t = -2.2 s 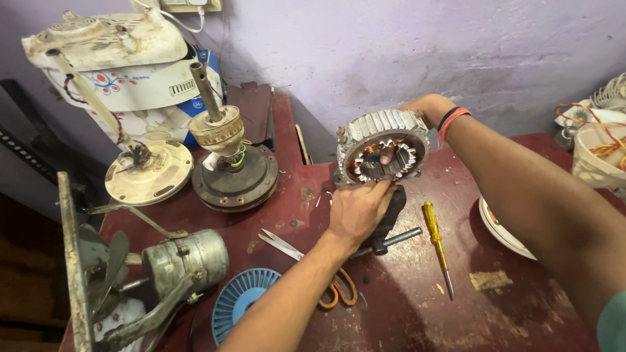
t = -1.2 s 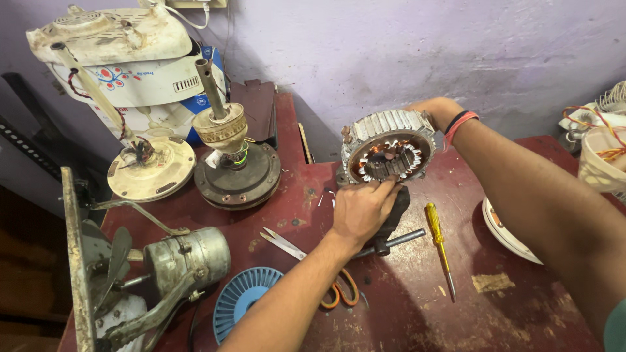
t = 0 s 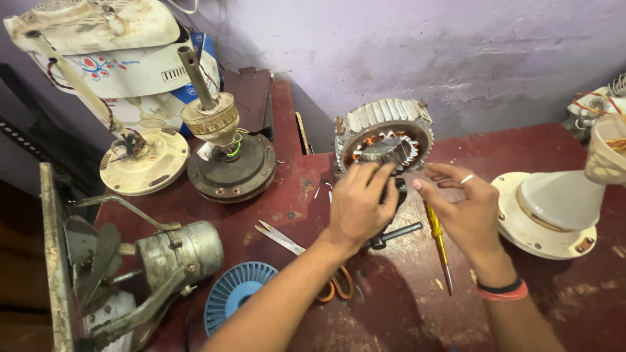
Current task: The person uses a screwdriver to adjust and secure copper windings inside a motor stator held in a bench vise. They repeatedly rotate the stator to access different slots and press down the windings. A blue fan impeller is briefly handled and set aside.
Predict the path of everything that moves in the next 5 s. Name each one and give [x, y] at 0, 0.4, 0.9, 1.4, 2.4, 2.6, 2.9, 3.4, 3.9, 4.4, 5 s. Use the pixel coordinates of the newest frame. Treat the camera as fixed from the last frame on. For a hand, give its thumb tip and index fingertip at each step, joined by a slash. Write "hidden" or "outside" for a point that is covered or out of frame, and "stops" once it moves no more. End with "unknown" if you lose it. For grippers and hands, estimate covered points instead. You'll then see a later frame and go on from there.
ribbed motor stator with copper windings: [383, 139] [386, 141] [384, 140] [383, 140] [387, 143] [386, 144] [386, 145] [381, 142] [377, 144] [378, 145] [362, 139]
dark metal bench vise: [393, 207] [393, 207] [393, 207] [393, 207] [393, 207] [393, 207] [393, 207] [393, 207] [393, 207] [384, 192] [379, 177]
yellow-handled screwdriver: [438, 240] [438, 240] [438, 240] [438, 240] [438, 240] [438, 240] [438, 240] [438, 240] [443, 230] [443, 229] [455, 212]
left hand: [391, 181]/[390, 165] [313, 123]/[322, 115] [344, 106]/[375, 117] [343, 112]/[372, 120] [345, 119]/[367, 126] [346, 120]/[367, 126] [343, 121]/[364, 125] [334, 120]/[357, 124] [332, 160]/[332, 154] [424, 185]/[358, 166] [385, 198]/[344, 151]
right hand: [421, 180]/[432, 165] [422, 183]/[430, 172] [421, 184]/[424, 179] [424, 202]/[425, 200] [396, 170]/[407, 131] [399, 175]/[402, 140] [397, 175]/[399, 140] [471, 221]/[476, 215] [438, 227]/[448, 225] [437, 230]/[449, 215] [453, 223]/[459, 209]

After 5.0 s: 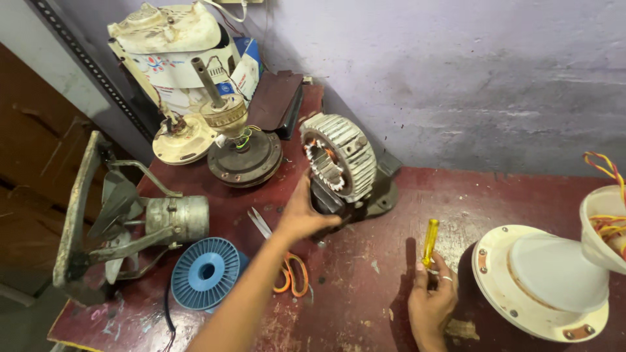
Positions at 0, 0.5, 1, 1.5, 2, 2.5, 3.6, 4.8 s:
ribbed motor stator with copper windings: [337, 156] [337, 138] [341, 136] [344, 138] [343, 141] [345, 137] [352, 134] [351, 136]
dark metal bench vise: [356, 198] [360, 206] [347, 207] [349, 208] [348, 207] [345, 207] [330, 203] [316, 195]
yellow-handled screwdriver: [428, 256] [442, 260] [461, 250] [417, 165] [403, 172] [399, 175] [389, 189] [388, 188]
left hand: [338, 219]/[313, 164] [288, 163]/[282, 148] [298, 169]/[289, 134] [333, 178]/[304, 132] [341, 198]/[301, 134] [341, 192]/[306, 130] [328, 176]/[305, 134] [327, 167]/[305, 137]
right hand: [419, 266]/[434, 254] [430, 269]/[443, 263] [448, 246]/[448, 243] [389, 163]/[408, 154] [376, 167]/[390, 163] [371, 168]/[386, 163] [361, 173]/[375, 172] [363, 173]/[375, 173]

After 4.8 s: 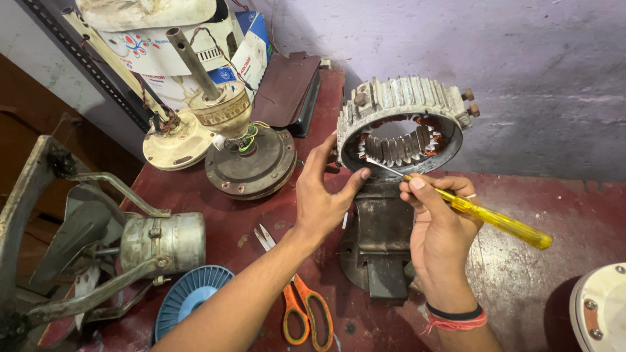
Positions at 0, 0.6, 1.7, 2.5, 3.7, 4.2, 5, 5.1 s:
yellow-handled screwdriver: [460, 203] [457, 206] [425, 244] [408, 244] [413, 256] [411, 253] [417, 252] [417, 249]
left hand: [367, 173]/[336, 131] [370, 174]/[335, 132] [367, 172]/[335, 130] [368, 172]/[336, 131] [356, 181]/[355, 167] [365, 185]/[369, 164] stops
right hand: [421, 183]/[440, 182] [417, 183]/[438, 183] [386, 201]/[405, 207] [379, 199]/[392, 207] [391, 205]/[401, 216] stops

